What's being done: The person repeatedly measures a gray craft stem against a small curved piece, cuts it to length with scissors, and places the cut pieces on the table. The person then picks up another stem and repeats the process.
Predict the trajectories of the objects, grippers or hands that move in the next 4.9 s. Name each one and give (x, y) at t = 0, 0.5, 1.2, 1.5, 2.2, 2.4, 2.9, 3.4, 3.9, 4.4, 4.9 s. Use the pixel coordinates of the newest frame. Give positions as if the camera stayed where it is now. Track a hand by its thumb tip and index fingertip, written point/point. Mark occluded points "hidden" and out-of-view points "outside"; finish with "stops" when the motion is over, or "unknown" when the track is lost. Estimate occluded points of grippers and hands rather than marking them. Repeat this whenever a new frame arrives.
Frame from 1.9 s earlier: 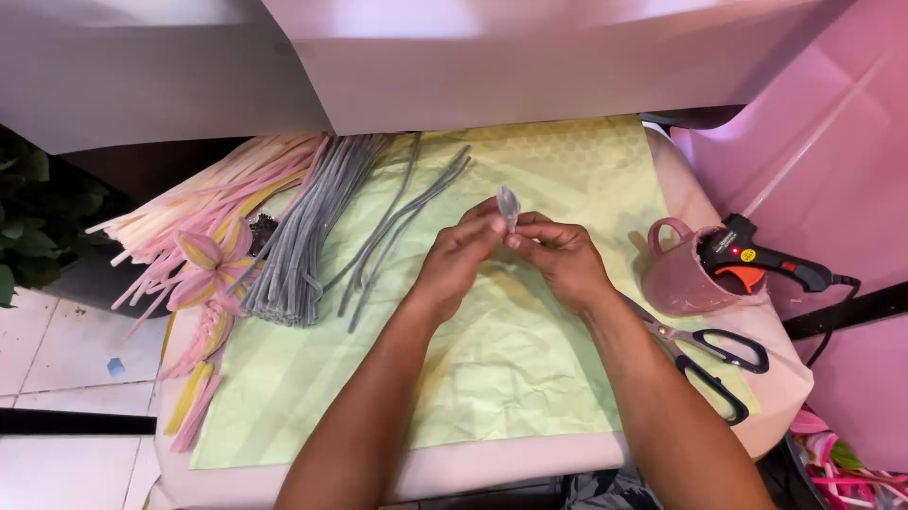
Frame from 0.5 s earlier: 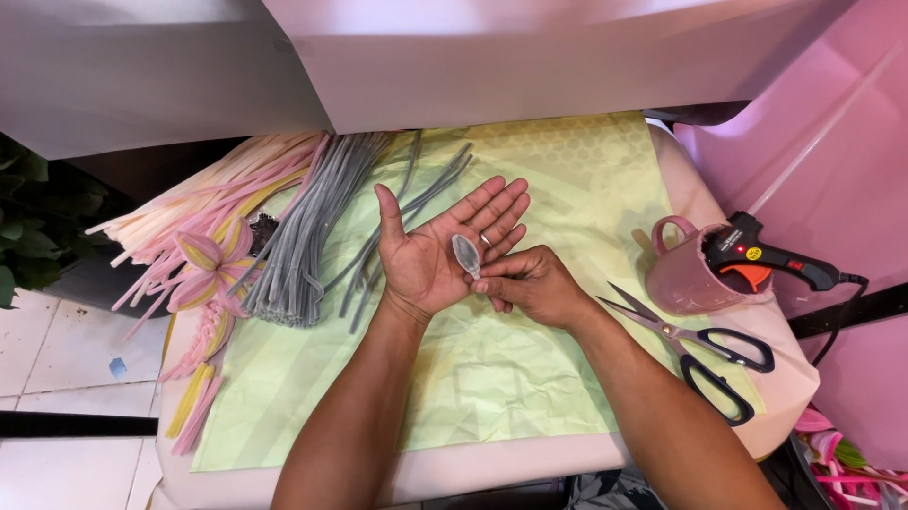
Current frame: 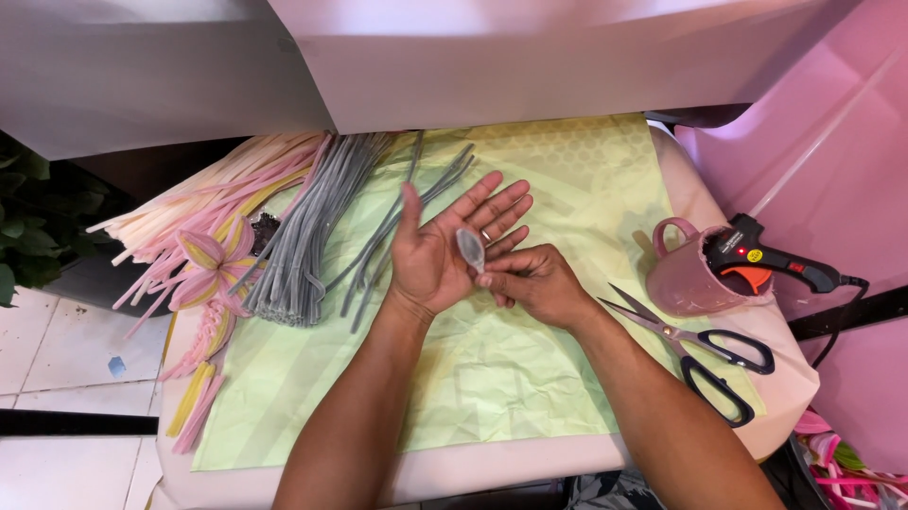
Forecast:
small gray pipe-cleaner petal: (470, 248) (487, 235) (535, 213) stops
gray pipe cleaner: (394, 234) (394, 234) (415, 212) (414, 209) (500, 233) (527, 216) (513, 262) (489, 293) (524, 321) (490, 283) (525, 289)
left hand: (397, 186)/(501, 173) (487, 203)/(503, 224) (399, 231)/(391, 235) (395, 221)/(393, 222) (478, 247)/(482, 240) (462, 240)/(474, 234) (443, 202)/(442, 203) (477, 216)/(476, 210) (493, 225)/(492, 221) (434, 191)/(433, 187) (486, 211)/(486, 207)
right hand: (482, 282)/(475, 268) (495, 259)/(492, 252) (552, 233)/(549, 228) (559, 227)/(561, 213) (559, 199)/(552, 194) (624, 181)/(615, 175) (573, 195)/(562, 193) (508, 236)/(497, 231) (512, 234)/(500, 235) (505, 245)/(509, 242) (513, 243)/(509, 240)

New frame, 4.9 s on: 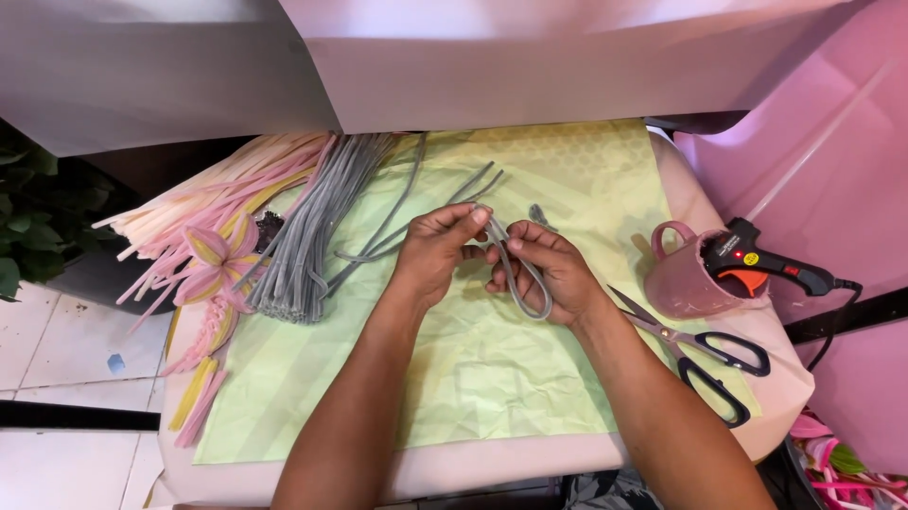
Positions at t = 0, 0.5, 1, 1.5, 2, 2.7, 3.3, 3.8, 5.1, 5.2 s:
black-handled scissors: (678, 340) (678, 340) (671, 347) (665, 363) (531, 318) (518, 309) (574, 299) (614, 333) (611, 344) (611, 344)
gray pipe cleaner: (526, 288) (457, 236) (417, 255) (398, 252) (406, 240) (403, 245) (406, 218) (461, 221) (491, 223) (491, 223)
gray pipe cleaner: (460, 193) (460, 193) (460, 193) (460, 193) (460, 193) (460, 193) (460, 193) (460, 193) (440, 206) (443, 209)
left hand: (487, 212)/(488, 208) (420, 187)/(423, 184) (410, 181)/(416, 184) (386, 177)/(393, 175) (392, 179)/(396, 175) (400, 180)/(405, 176) (393, 178)/(394, 181) (466, 228)/(469, 219) (423, 221)/(418, 220) (434, 220)/(431, 216)
right hand: (514, 244)/(510, 240) (498, 262)/(505, 257) (694, 389)/(696, 350) (703, 405)/(717, 393) (549, 343)/(573, 356) (535, 330)/(567, 341) (575, 324)/(607, 337) (621, 362)/(663, 354) (565, 302)/(562, 279) (545, 275)/(538, 253)

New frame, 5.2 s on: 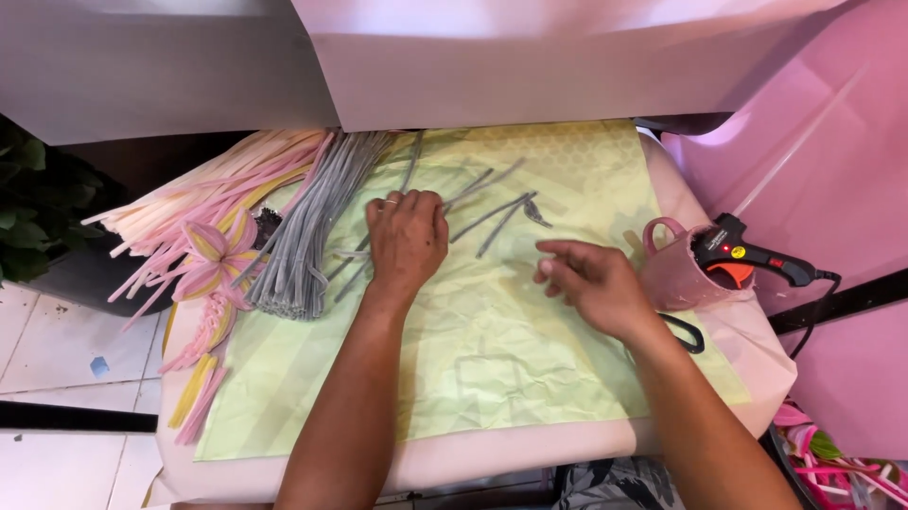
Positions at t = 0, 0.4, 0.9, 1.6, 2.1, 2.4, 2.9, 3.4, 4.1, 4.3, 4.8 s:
black-handled scissors: (672, 330) (672, 330) (672, 330) (672, 330) (672, 330) (672, 330) (672, 330) (623, 319) (613, 305) (574, 306) (534, 287)
gray pipe cleaner: (451, 201) (503, 208) (527, 231) (502, 309) (521, 320) (534, 292) (479, 225) (461, 221) (446, 212) (446, 212) (454, 216)
left hand: (438, 214)/(435, 211) (468, 225)/(477, 224) (445, 203)/(442, 200) (503, 221)/(507, 213) (521, 227)/(520, 224) (504, 215)/(504, 208) (434, 180)/(439, 176) (411, 174)/(414, 167) (385, 167)/(390, 163) (385, 169)/(389, 163) (399, 171)/(404, 165)
right hand: (547, 267)/(540, 247) (579, 194)/(565, 181) (614, 190)/(607, 188) (516, 236)/(512, 233) (522, 238)/(516, 236) (517, 250)/(523, 250) (517, 264)/(520, 258) (663, 367)/(656, 352) (612, 348)/(620, 337) (573, 334)/(592, 343) (538, 317)/(571, 329)

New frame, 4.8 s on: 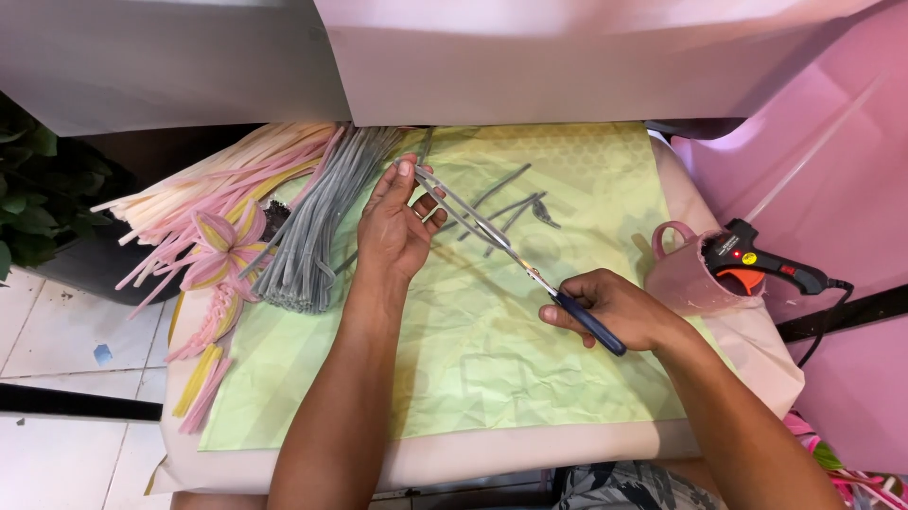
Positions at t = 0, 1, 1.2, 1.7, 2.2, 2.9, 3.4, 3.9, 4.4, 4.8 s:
black-handled scissors: (545, 285) (544, 285) (544, 287) (618, 323) (630, 330) (664, 330) stops
gray pipe cleaner: (464, 211) (463, 214) (458, 204) (496, 182) (512, 207) stops
gray pipe cleaner: (484, 195) (484, 195) (484, 195) (484, 195) (470, 214) (587, 233) (641, 217) (663, 216) (562, 269) (548, 306)
left hand: (407, 165)/(412, 160) (408, 166)/(413, 160) (405, 165)/(412, 161) (465, 199)/(469, 189) (458, 228)/(445, 219) (536, 251)/(535, 244) (512, 234)/(514, 235) (547, 280)/(561, 272) (496, 210)/(498, 207) (510, 222)/(514, 215)
right hand: (544, 315)/(577, 328) (544, 319)/(578, 328) (547, 321)/(583, 330) (607, 358)/(654, 360) (652, 365)/(659, 340) (624, 218)/(612, 195) (737, 169)/(726, 151) (724, 179)/(713, 156) (595, 219)/(584, 213) (548, 260)/(530, 251)

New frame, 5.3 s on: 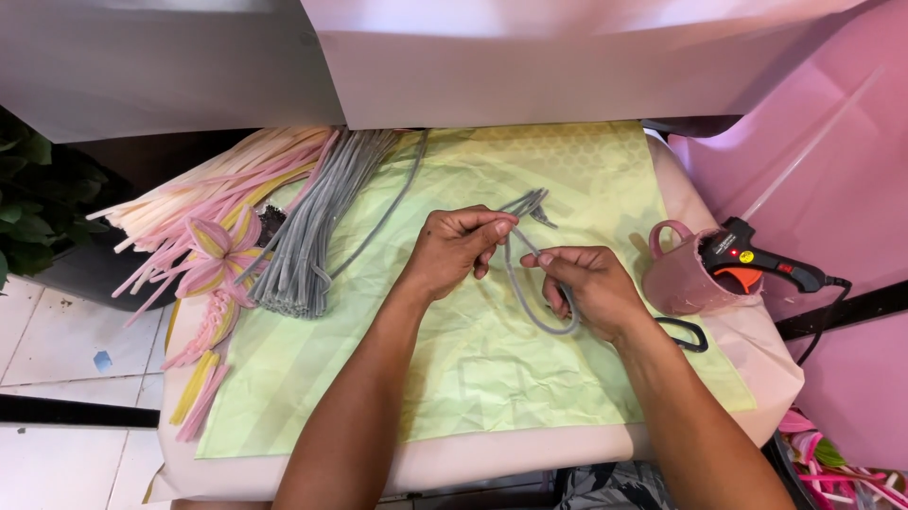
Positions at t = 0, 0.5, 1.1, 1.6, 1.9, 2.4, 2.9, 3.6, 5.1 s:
black-handled scissors: (667, 334) (667, 334) (667, 334) (667, 334) (667, 334) (627, 332) (607, 317) (538, 304) (612, 304)
gray pipe cleaner: (552, 330) (541, 315) (560, 305) (505, 243) (502, 239) (471, 236) (455, 230) (458, 230) (478, 164)
left hand: (507, 226)/(514, 219) (512, 229)/(518, 225) (525, 231)/(532, 227) (466, 195)/(472, 192) (454, 195)/(461, 194) (427, 178)/(434, 181) (403, 171)/(411, 173) (407, 173)/(412, 170) (438, 188)/(440, 182)
right hand: (544, 258)/(526, 260) (534, 244)/(521, 245) (523, 246)/(524, 246) (528, 270)/(536, 270) (541, 278)/(545, 274) (663, 375)/(654, 332) (595, 357)/(621, 353) (528, 341)/(573, 337) (596, 343)/(650, 347)

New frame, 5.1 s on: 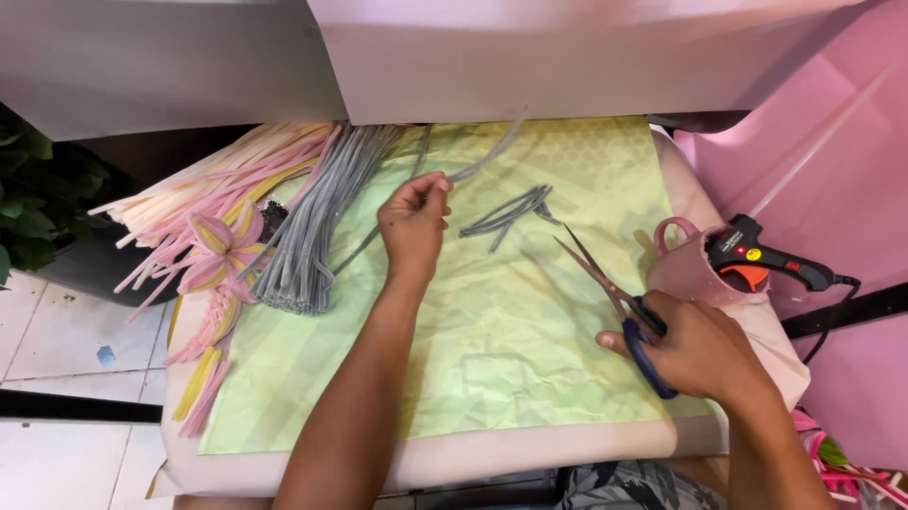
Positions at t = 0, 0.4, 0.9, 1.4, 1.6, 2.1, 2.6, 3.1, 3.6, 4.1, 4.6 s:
black-handled scissors: (620, 300) (628, 327) stops
gray pipe cleaner: (485, 157) (516, 203) stops
gray pipe cleaner: (376, 231) (376, 231) (429, 197) (564, 234) (557, 218) (622, 205) (523, 287) (519, 303) (544, 313) (493, 220) (476, 216)
left hand: (442, 183)/(444, 177) (451, 208)/(444, 195) (419, 210)/(420, 214) (522, 258)/(533, 256) (510, 246)/(520, 242) (496, 237)/(505, 233) (490, 206)/(494, 202) (521, 229)/(524, 218) (521, 221)/(527, 219) (458, 178)/(466, 173) (426, 170)/(432, 164)
right hand: (601, 340)/(655, 343) (630, 365)/(663, 338) (647, 325)/(646, 305) (583, 219)/(565, 223) (595, 212)/(589, 192) (708, 166)/(695, 149) (569, 232)/(554, 228) (531, 243)/(513, 241) (531, 238)/(530, 237) (525, 262)/(530, 257) (659, 369)/(658, 325)

